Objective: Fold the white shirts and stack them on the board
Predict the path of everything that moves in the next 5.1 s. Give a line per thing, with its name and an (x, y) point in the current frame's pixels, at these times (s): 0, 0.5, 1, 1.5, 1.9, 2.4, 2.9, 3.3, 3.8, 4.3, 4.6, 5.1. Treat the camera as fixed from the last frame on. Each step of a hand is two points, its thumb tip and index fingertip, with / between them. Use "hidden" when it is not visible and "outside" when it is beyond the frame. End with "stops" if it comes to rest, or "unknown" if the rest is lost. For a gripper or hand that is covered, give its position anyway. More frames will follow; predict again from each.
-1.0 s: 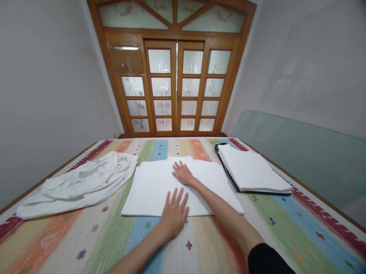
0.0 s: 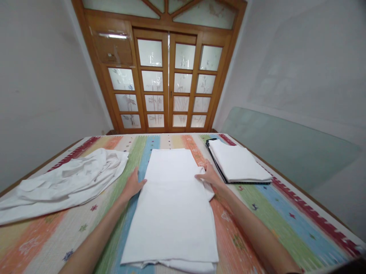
left hand: (145, 179)/(139, 167) (155, 181)/(152, 171) (150, 179)/(148, 172) (141, 172)/(137, 174) (142, 160)/(138, 161) (145, 177)/(144, 172) (160, 187)/(161, 177) (159, 183)/(160, 172) (159, 182)/(159, 173) (150, 180)/(150, 180) (152, 209)/(144, 215) (157, 184)/(151, 181)
right hand: (194, 176)/(202, 159) (196, 184)/(193, 174) (199, 176)/(198, 168) (207, 168)/(207, 167) (205, 153)/(205, 153) (184, 178)/(182, 170) (174, 254)/(159, 232) (182, 219)/(174, 199) (197, 186)/(203, 174) (192, 219)/(182, 206) (203, 184)/(198, 176) (201, 190)/(200, 185)

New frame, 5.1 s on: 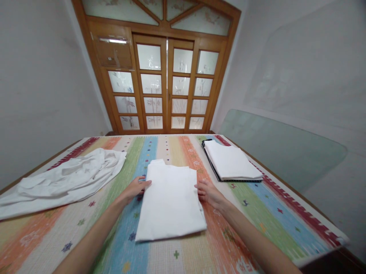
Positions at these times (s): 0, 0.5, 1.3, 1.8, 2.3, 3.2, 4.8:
folded white shirt: (172, 199) (172, 202) (180, 195) (215, 166) (234, 158) (232, 161) (232, 161)
left hand: (153, 182)/(147, 179) (155, 182)/(156, 180) (164, 184)/(163, 177) (196, 162)/(192, 152) (224, 158)/(214, 151) (233, 174)/(228, 162) (112, 176)/(109, 180)
right hand: (194, 187)/(194, 183) (190, 192)/(187, 183) (196, 188)/(193, 177) (228, 161)/(226, 152) (244, 158)/(245, 155) (232, 158)/(232, 153) (175, 183)/(173, 176)

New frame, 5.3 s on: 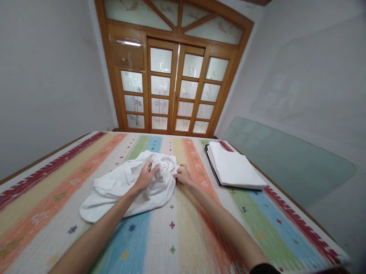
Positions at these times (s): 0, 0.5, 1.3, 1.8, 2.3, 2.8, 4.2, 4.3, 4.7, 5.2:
white long-sleeved button shirt: (134, 185) (133, 174) (141, 174) (139, 166) (151, 173) (154, 171) (157, 172) (157, 172) (159, 178) (160, 183)
left hand: (158, 167)/(155, 166) (105, 153)/(96, 155) (111, 159)/(112, 157) (85, 149)/(79, 144) (130, 172)/(125, 164) (144, 198)/(135, 204) (121, 163)/(127, 158) (123, 163)/(130, 162) (119, 166)/(119, 171) (145, 164)/(147, 158)
right hand: (173, 177)/(178, 166) (182, 166)/(184, 158) (184, 168)/(183, 169) (204, 154)/(202, 154) (169, 193)/(164, 183) (184, 171)/(181, 173) (197, 153)/(192, 151) (199, 149)/(195, 145) (189, 141)/(187, 139) (194, 178)/(203, 191)

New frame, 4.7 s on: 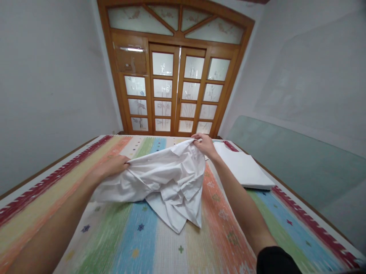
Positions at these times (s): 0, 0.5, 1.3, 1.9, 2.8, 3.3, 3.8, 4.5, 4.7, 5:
white long-sleeved button shirt: (166, 179) (166, 184) (165, 174) (165, 188) (166, 185) (163, 185) (168, 179) (160, 179) (160, 178) (169, 180)
left hand: (127, 168)/(128, 173) (151, 166)/(152, 159) (136, 150)/(136, 153) (144, 156)/(144, 154) (150, 163)/(147, 157) (148, 179)/(146, 173) (156, 171)/(155, 164) (107, 171)/(105, 172) (103, 156)/(104, 156) (157, 192)/(160, 192)
right hand: (193, 142)/(191, 139) (200, 179)/(209, 191) (230, 149)/(228, 150) (193, 162)/(202, 171) (213, 157)/(212, 156) (190, 213)/(191, 211) (204, 206)/(211, 205) (186, 211)/(176, 205) (190, 205)/(184, 202) (194, 207)/(189, 196)

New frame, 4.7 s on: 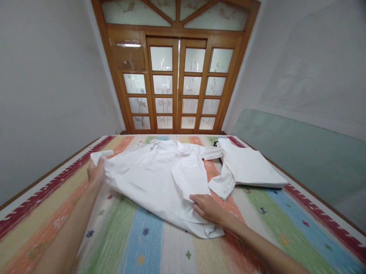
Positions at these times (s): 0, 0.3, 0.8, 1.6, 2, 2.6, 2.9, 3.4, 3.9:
white long-sleeved button shirt: (163, 179) (172, 181) (174, 186) (174, 187) (175, 190) stops
left hand: (104, 158)/(105, 158) (160, 195)/(163, 195) (143, 226)/(146, 223) (114, 225)/(122, 212) (104, 239)/(118, 224) (189, 215)/(184, 200) (200, 191)/(187, 172) (178, 218)/(181, 196) (143, 167)/(141, 166)
right hand: (196, 206)/(189, 203) (200, 209)/(194, 196) (222, 202)/(207, 185) (236, 220)/(228, 195) (246, 204)/(239, 192) (233, 193)/(229, 195) (233, 202)/(224, 196) (248, 233)/(235, 237) (203, 183)/(201, 184)

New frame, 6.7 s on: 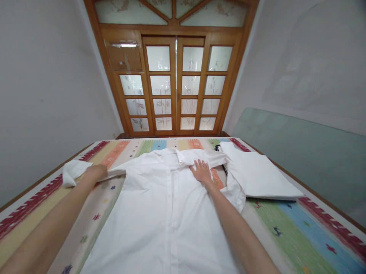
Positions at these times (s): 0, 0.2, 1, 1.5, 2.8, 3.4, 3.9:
white long-sleeved button shirt: (170, 205) (170, 203) (171, 195) (167, 197) (172, 192) (172, 189) (171, 188)
right hand: (191, 168)/(195, 161) (190, 168)/(192, 161) (176, 152)/(177, 155) (163, 152)/(164, 155) (179, 149)/(178, 148) (183, 150)/(183, 150) (174, 153)/(170, 153)

